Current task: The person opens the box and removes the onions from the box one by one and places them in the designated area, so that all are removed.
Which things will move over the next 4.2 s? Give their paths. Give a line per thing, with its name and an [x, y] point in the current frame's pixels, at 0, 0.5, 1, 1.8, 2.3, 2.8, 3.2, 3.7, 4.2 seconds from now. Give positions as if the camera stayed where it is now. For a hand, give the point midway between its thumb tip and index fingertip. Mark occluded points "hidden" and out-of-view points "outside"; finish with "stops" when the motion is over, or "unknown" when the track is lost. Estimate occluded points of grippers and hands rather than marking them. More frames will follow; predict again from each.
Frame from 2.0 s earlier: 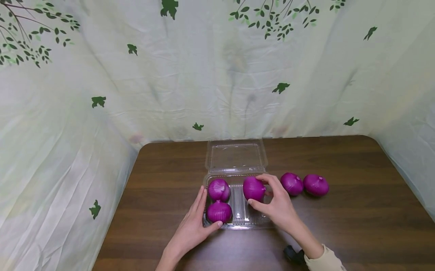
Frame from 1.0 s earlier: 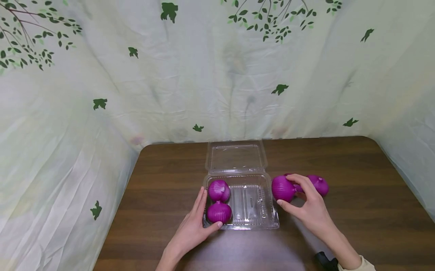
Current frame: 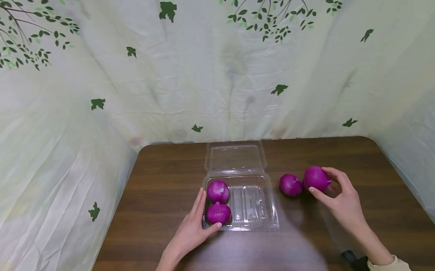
purple onion: [316, 179] [335, 177] [341, 182] [338, 185] stops
right hand: [309, 179] [326, 176] [334, 180] [332, 182] [335, 182] [315, 185] [292, 189] [262, 200] [235, 210]

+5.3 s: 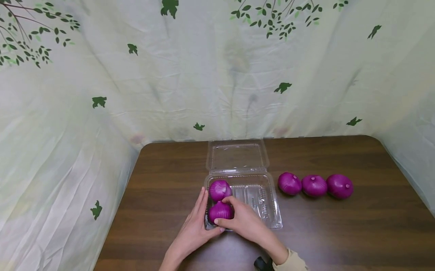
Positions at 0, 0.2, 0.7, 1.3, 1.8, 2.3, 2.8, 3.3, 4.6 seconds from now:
purple onion: [221, 213] [221, 213] [222, 213] [230, 209] [239, 209] [248, 208] [262, 207] [277, 210] [296, 210]
right hand: [212, 210] [212, 211] [215, 211] [223, 206] [232, 207] [243, 206] [260, 206] [275, 208] [289, 208]

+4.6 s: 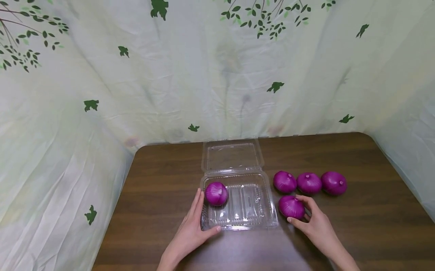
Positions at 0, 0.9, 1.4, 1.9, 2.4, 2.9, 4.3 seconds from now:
right hand: [285, 206] [287, 205] [275, 200] [253, 200] [231, 198] [219, 195] [205, 194]

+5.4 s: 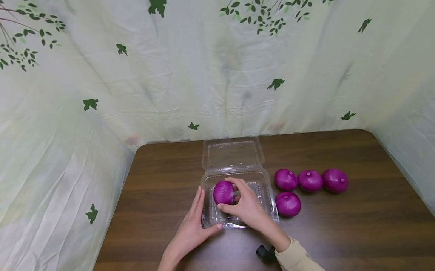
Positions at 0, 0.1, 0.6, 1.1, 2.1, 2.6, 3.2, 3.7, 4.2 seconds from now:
purple onion: [224, 193] [225, 194] [233, 196] [245, 197] [279, 201] [292, 201] [311, 202] [319, 204] [319, 208]
right hand: [214, 192] [216, 193] [225, 195] [238, 198] [274, 201] [290, 202] [303, 201] [313, 202] [314, 207]

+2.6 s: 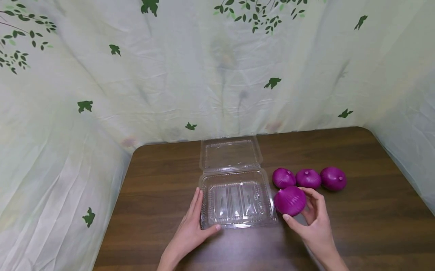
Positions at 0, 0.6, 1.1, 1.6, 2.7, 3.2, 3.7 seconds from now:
purple onion: [290, 201] [309, 202] [318, 203] [318, 207] [316, 205] stops
right hand: [288, 202] [301, 201] [311, 201] [312, 206] [311, 205] [312, 205] [308, 197]

